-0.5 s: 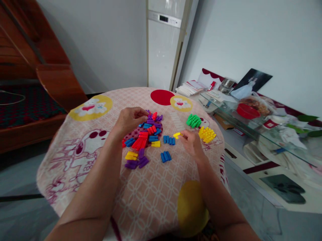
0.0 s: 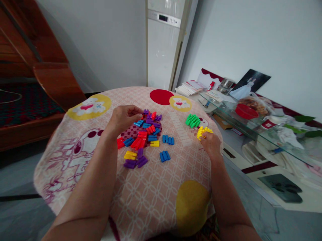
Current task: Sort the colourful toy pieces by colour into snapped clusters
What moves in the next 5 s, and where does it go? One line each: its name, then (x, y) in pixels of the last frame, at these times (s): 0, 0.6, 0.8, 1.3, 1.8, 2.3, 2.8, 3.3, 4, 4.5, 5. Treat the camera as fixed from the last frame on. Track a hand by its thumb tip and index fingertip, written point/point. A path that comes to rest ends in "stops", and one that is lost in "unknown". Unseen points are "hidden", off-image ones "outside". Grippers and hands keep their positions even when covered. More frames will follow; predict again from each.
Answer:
yellow toy piece: (130, 155) (130, 155) (130, 155) (149, 150) (167, 145) (212, 144) (212, 141) (212, 142) (212, 144) (213, 139) hidden
left hand: (143, 116)/(143, 114) (134, 113)/(134, 111) stops
right hand: (202, 137)/(202, 137) (147, 153)/(147, 155) (132, 156)/(132, 157) (121, 164)/(119, 165) (167, 144)/(166, 140) (215, 142)/(212, 142) (216, 136)/(212, 139) unknown

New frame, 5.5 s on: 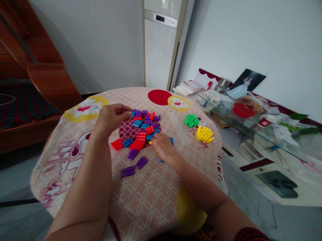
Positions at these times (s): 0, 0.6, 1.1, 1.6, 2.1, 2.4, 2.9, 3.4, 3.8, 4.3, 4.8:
yellow toy piece: (150, 142) (201, 139) hidden hidden hidden hidden hidden hidden hidden hidden hidden
red toy piece: hidden hidden hidden (152, 117) (143, 122) (147, 120) (165, 125) (164, 120) (173, 118) stops
red toy piece: hidden hidden hidden hidden hidden (139, 139) (139, 139) (139, 139) (139, 139) (143, 140) (139, 131)
left hand: (133, 115)/(132, 112) (134, 115)/(133, 113) (129, 116)/(129, 114) (119, 120)/(119, 119) (119, 121)/(119, 120) (120, 122)/(121, 121) (120, 122)/(121, 121) (121, 122)/(121, 121) (127, 122)/(127, 120) (137, 140)/(141, 137) (136, 134)/(138, 131)
right hand: (152, 144)/(153, 147) (203, 141)/(201, 141) (196, 137)/(195, 138) (161, 120)/(161, 114) (141, 125)/(137, 119) (145, 123)/(143, 121) (167, 119)/(164, 119) (165, 123)/(161, 123) (173, 120)/(173, 116) (173, 118)/(175, 113) (162, 119)/(161, 117)

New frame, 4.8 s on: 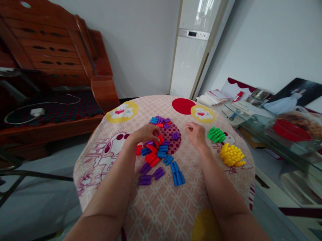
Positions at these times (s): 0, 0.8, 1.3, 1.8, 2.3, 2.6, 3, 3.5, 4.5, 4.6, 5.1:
red toy piece: (154, 162) (162, 145) (174, 134) (184, 135) (187, 133) (188, 132) (201, 125) (198, 128) hidden hidden hidden
red toy piece: (150, 157) (150, 157) (150, 157) (150, 157) (150, 157) (150, 157) (150, 157) (150, 157) (177, 128) (186, 127) (191, 130)
red toy piece: (160, 139) (149, 130) stops
left hand: (158, 141)/(160, 138) (147, 131)/(148, 129) stops
right hand: (185, 129)/(184, 127) (158, 149)/(156, 147) (174, 132)/(172, 128) (189, 133)/(185, 132) (184, 135)/(181, 135) (187, 133)/(186, 133) (202, 128)/(199, 124) (200, 130)/(197, 125) (179, 130)/(181, 129) (186, 128)/(187, 128) (193, 132)/(192, 131)

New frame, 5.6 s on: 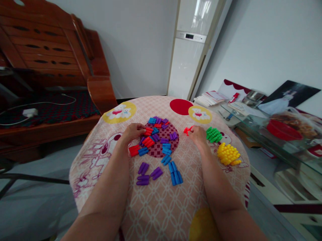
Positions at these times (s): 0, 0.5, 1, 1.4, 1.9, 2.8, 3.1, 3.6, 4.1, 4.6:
red toy piece: (134, 151) (134, 151) (134, 151) (131, 157) (185, 122) (169, 125) (184, 125) (188, 130) hidden hidden
blue toy piece: (143, 151) (143, 151) (159, 144) (171, 138) (185, 131) (164, 131) (163, 137) stops
left hand: (146, 132)/(146, 130) (144, 132)/(146, 130) (143, 131)/(146, 130) (144, 130)/(145, 130) (146, 130)/(145, 130) (166, 134)/(163, 135) (162, 135)/(162, 134) (146, 125)/(148, 123) (142, 127)/(145, 124) (147, 132)/(149, 128)
right hand: (190, 131)/(190, 133) (192, 130)/(193, 131) (139, 149)/(138, 149) (134, 155)/(130, 156) (182, 122)/(183, 121) (169, 125)/(173, 123) (185, 126)/(184, 122) (191, 130)/(190, 129) (174, 125)/(174, 122) (159, 127)/(156, 125)

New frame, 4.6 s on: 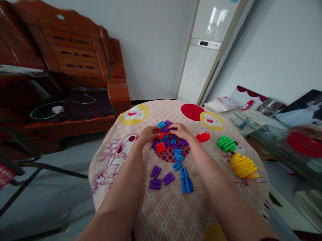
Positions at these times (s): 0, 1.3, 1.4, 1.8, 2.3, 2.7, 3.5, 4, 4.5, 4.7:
red toy piece: (160, 136) (168, 139) stops
red toy piece: (160, 147) (160, 147) (160, 147) (160, 147) (162, 152) (177, 138) (203, 127) (203, 136) hidden hidden
left hand: (159, 135)/(161, 131) (175, 133)/(176, 129) (171, 131)/(171, 128) (164, 131)/(164, 129) (163, 150)/(166, 147) (176, 136)/(176, 134) (178, 129)/(175, 130) (174, 127)/(171, 128) (166, 130)/(166, 130) (167, 136)/(169, 137)
right hand: (171, 131)/(168, 129) (201, 134)/(199, 134) (208, 135)/(206, 134) (210, 137)/(208, 139) (185, 139)/(183, 143) (180, 140)/(177, 136) (199, 128)/(199, 128) (201, 132)/(203, 133) (174, 139)/(175, 139) (170, 140)/(170, 141)

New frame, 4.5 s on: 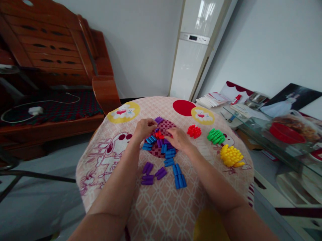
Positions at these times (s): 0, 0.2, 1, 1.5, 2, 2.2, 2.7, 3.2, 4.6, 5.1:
red toy piece: (158, 135) (159, 134) (159, 133) (163, 132) (173, 134) (178, 134) (202, 132) hidden hidden hidden
red toy piece: (162, 137) (160, 137) (203, 132) (200, 131) hidden hidden hidden hidden hidden hidden
red toy piece: (175, 139) (175, 139) (175, 139) (175, 139) (175, 139) (175, 139) (175, 139) (176, 139) (192, 132) hidden
left hand: (157, 127)/(157, 127) (158, 133)/(160, 133) (159, 135)/(162, 132) (163, 130)/(165, 127) (172, 131)/(173, 130) (175, 133)/(176, 131) (161, 125)/(161, 123) (175, 139)/(175, 138) (151, 125)/(151, 122) (148, 128)/(152, 122)
right hand: (165, 136)/(166, 135) (161, 137)/(162, 138) (207, 129)/(207, 130) (203, 127)/(201, 128) (168, 136)/(170, 132) (176, 135)/(176, 134) (201, 136)/(203, 135) (202, 132)/(201, 131) (194, 133)/(192, 135) (177, 137)/(173, 132)

